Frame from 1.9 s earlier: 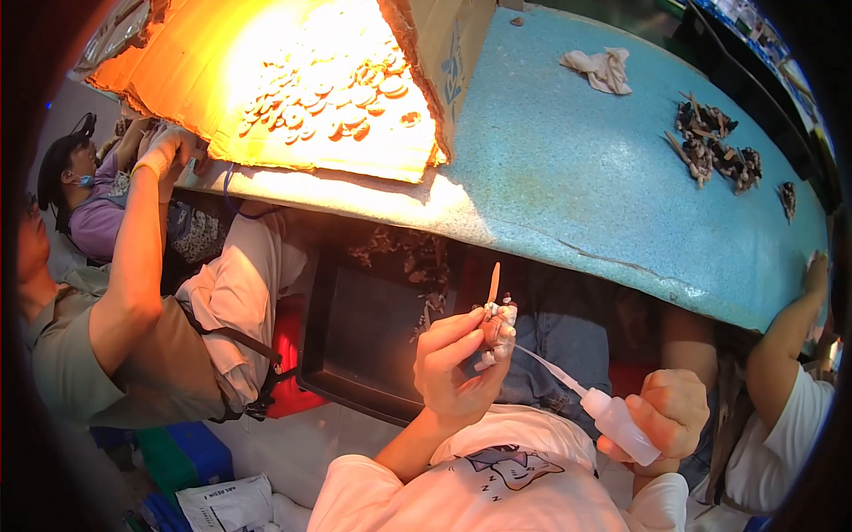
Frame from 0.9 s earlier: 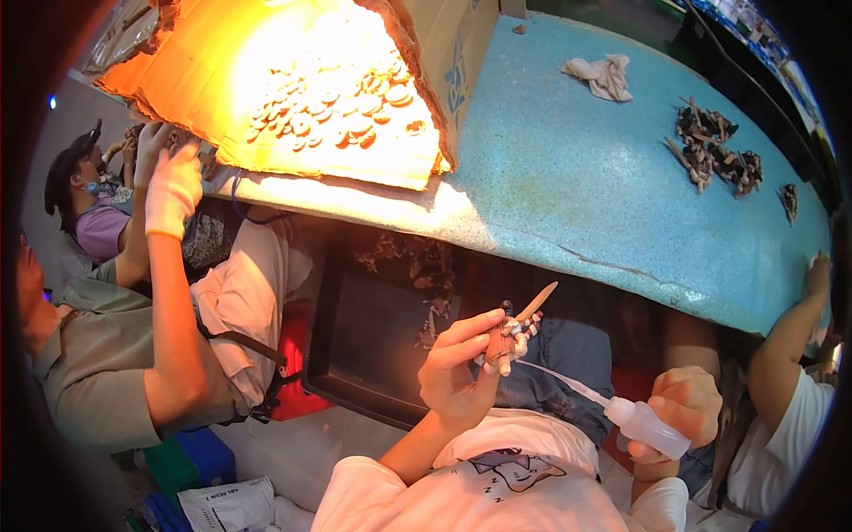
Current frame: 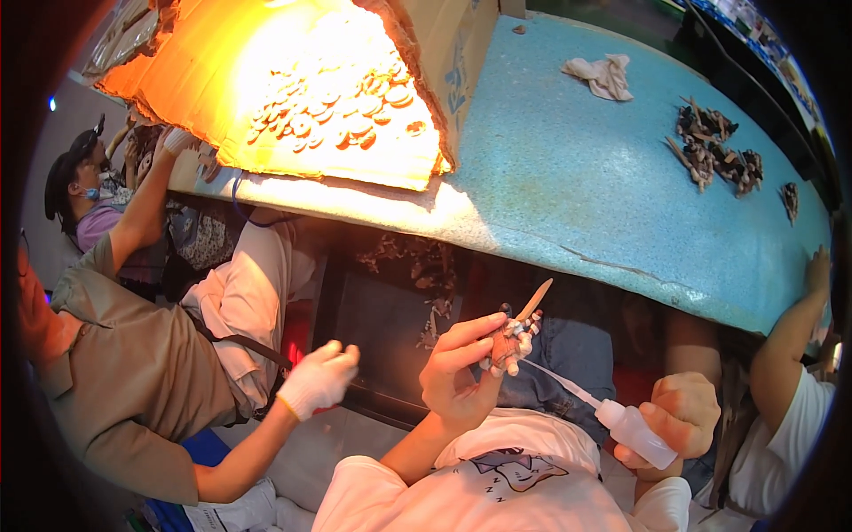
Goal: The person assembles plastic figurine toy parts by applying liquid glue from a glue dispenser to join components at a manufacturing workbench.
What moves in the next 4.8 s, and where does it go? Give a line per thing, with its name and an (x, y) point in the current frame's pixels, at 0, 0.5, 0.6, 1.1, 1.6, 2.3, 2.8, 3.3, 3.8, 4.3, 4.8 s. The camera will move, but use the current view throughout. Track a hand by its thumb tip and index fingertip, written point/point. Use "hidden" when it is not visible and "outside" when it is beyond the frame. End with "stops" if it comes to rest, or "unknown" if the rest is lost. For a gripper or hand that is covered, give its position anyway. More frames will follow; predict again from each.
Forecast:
glue bottle with long nozzle: (636, 434) (638, 431) (643, 433) (653, 423) (646, 422) (643, 420) (638, 438) (626, 435) (630, 435) (633, 433) (636, 429)
left hand: (501, 356)/(485, 343) (520, 363)/(487, 345) (520, 363)/(488, 346) (521, 367)/(486, 348) (521, 371)/(486, 348) stops
right hand: (596, 451)/(641, 421) (594, 450)/(639, 418) (597, 451)/(645, 421) (606, 451)/(655, 410) (603, 442)/(647, 410) (598, 441)/(644, 408) (595, 463)/(642, 423) (585, 457)/(630, 422) (595, 463)/(635, 421) (591, 457)/(635, 420) (593, 449)/(639, 415)

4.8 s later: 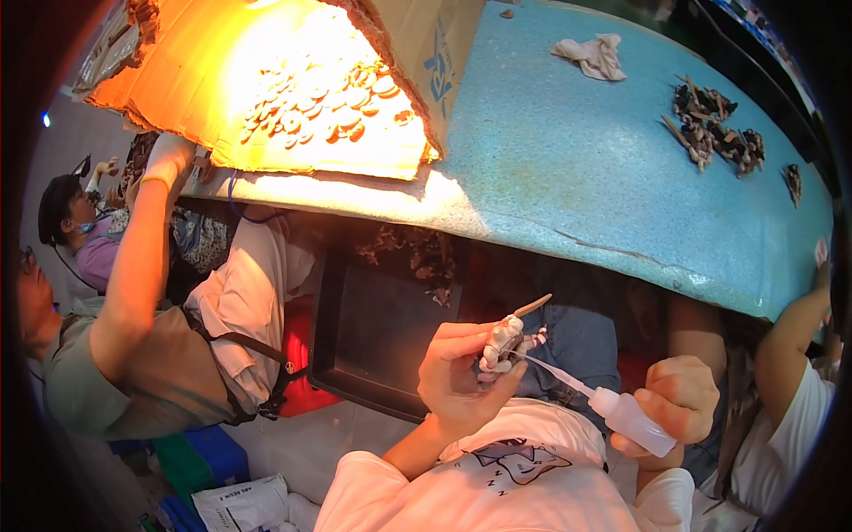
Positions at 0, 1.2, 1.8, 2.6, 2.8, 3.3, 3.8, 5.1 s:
small figurine with sword: (505, 343) (502, 343) (483, 334) (397, 319) (388, 327) (388, 341) (395, 340) (462, 324)
glue bottle with long nozzle: (632, 422) (627, 421) (702, 306) (568, 74) stops
left hand: (519, 364)/(482, 340) (518, 367)/(481, 336) (501, 359)/(466, 331) (411, 339)/(385, 317) (404, 343)/(376, 323) (404, 359)/(376, 337) (411, 359)/(385, 338) (477, 349)/(447, 318)
right hand: (592, 441)/(638, 406) (592, 434)/(635, 405) (713, 326)/(692, 289) (565, 151)/(556, 132) (399, 154)/(387, 149) (357, 57)/(359, 61) (370, 79)/(371, 80) (576, 262)/(563, 252)

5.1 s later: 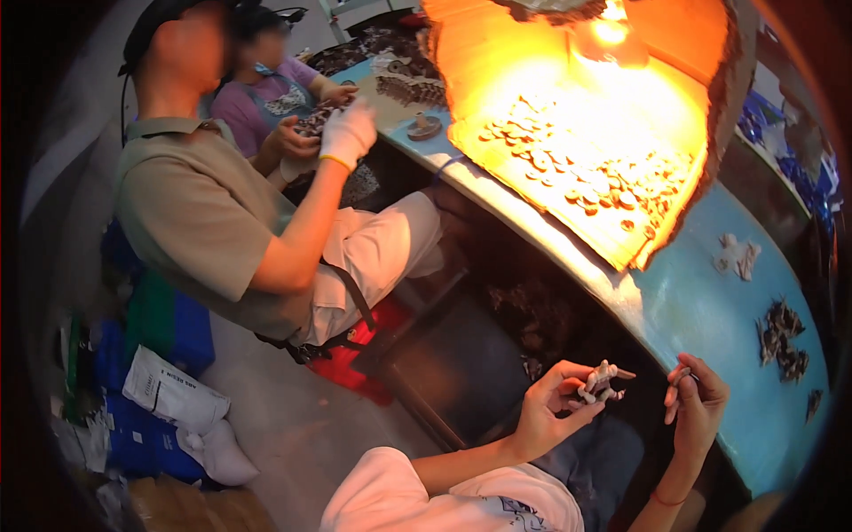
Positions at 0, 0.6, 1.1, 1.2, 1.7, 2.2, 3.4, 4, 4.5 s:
small figurine with sword: (599, 383) (632, 397) (640, 402) (639, 404) (649, 405) (658, 405) (665, 416) (667, 427) (665, 428)
small grey figurine part: (680, 376) (666, 419) (660, 412) (661, 413) (659, 415) (660, 421) hidden hidden hidden
left hand: (596, 406)/(593, 374) (625, 404)/(630, 394) (626, 406)/(635, 397) (626, 406)/(634, 398) (631, 407)/(644, 404) (636, 429)/(654, 394) (647, 437)/(669, 395) (649, 443)/(674, 407) (644, 450)/(676, 418)
right hand: (688, 374)/(680, 365) (670, 424)/(671, 402) (663, 419)/(673, 401) (663, 419)/(676, 401) (660, 420)/(679, 406) (660, 423)/(684, 417) (667, 444)/(706, 408) (665, 450)/(685, 406) (662, 449)/(689, 402)

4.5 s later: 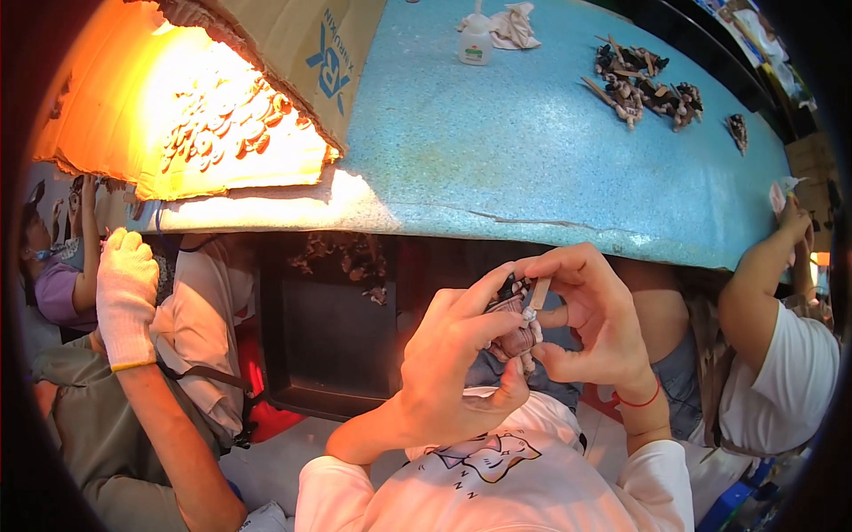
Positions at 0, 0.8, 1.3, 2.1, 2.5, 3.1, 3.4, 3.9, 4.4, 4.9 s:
small figurine with sword: (514, 327) (524, 337) (523, 335) (514, 319) (519, 324) (526, 313) (525, 320) (531, 328) stops
left hand: (511, 361)/(515, 314) (507, 374)/(532, 298) (504, 370)/(532, 309) (503, 355)/(508, 287) (511, 357)/(493, 295) (482, 316)/(511, 269) (462, 307)/(520, 277) (454, 281)/(555, 299) (460, 291)/(540, 299) (464, 296)/(538, 300)
right hand: (534, 352)/(528, 273) (542, 360)/(546, 272) (544, 356)/(539, 270) (556, 350)/(556, 231) (543, 355)/(554, 243) (562, 351)/(591, 217) (545, 339)/(552, 278) (545, 329)/(566, 290) (542, 331)/(560, 294) (538, 335)/(559, 299)

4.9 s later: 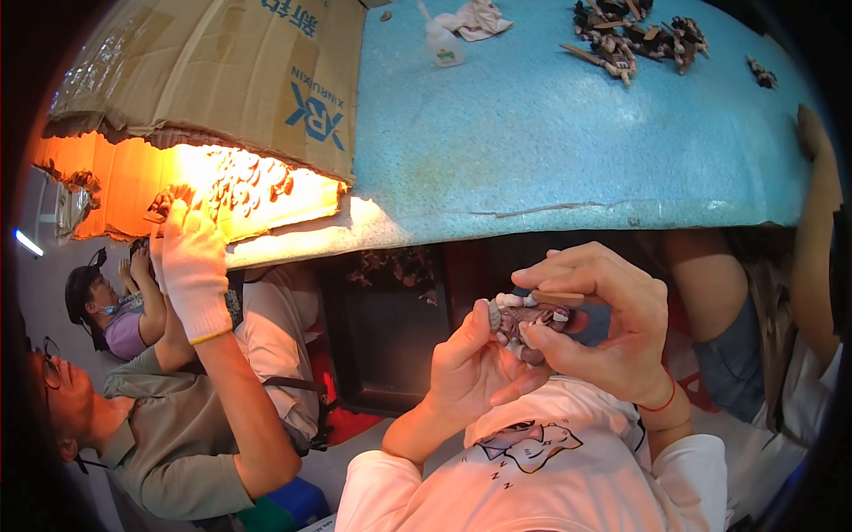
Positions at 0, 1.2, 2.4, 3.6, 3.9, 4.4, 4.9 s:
small figurine with sword: (524, 323) (515, 343) (548, 344) (554, 368) (559, 373) (565, 363) (562, 333)
left hand: (468, 295)/(542, 291) (542, 360)/(514, 296) (563, 359)/(536, 299) (531, 363)/(553, 324) (535, 364)/(562, 335) (548, 353)/(576, 325) (562, 340)/(573, 287)
right hand: (533, 327)/(546, 290) (534, 371)/(528, 260) (569, 349)/(561, 249) (566, 383)/(617, 294) (566, 387)/(640, 336) (577, 376)/(659, 318) (580, 347)/(649, 214)

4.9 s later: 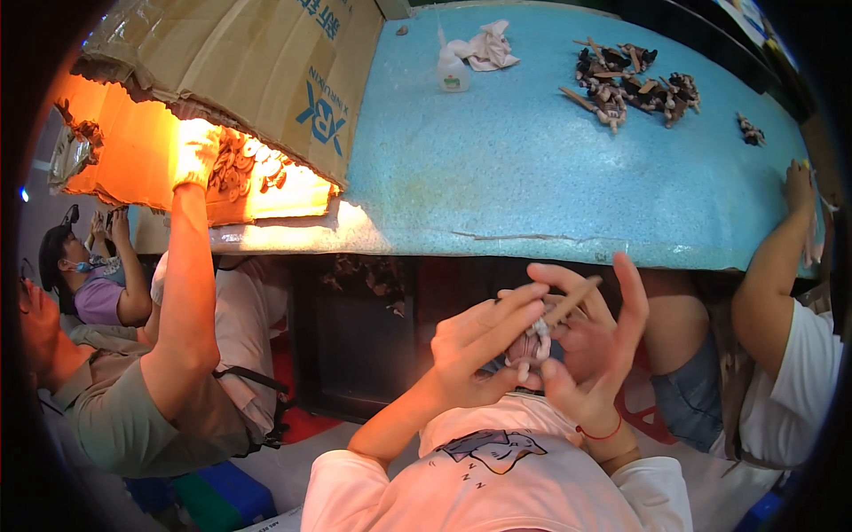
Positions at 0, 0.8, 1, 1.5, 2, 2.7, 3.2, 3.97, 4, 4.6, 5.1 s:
small figurine with sword: (527, 347) (523, 318) (536, 324) (533, 350) (530, 355) (520, 335) (521, 340) (541, 344) (541, 344) (534, 359) (509, 345)
left hand: (525, 356)/(541, 307) (548, 365)/(488, 266) (554, 348)/(526, 277) (538, 365)/(548, 314) (524, 383)/(539, 332) (520, 368)/(508, 305) (459, 325)/(523, 313) (474, 314)/(544, 321) (474, 314)/(545, 322) (476, 341)/(552, 344) (516, 373)/(521, 311)
right hand: (542, 361)/(615, 249) (563, 315)/(544, 239) (561, 330)/(571, 233) (537, 380)/(652, 270) (535, 380)/(648, 311) (534, 372)/(568, 265) (530, 357)/(558, 288) (536, 369)/(593, 262) (536, 371)/(593, 263) (531, 393)/(603, 308) (542, 375)/(579, 280)

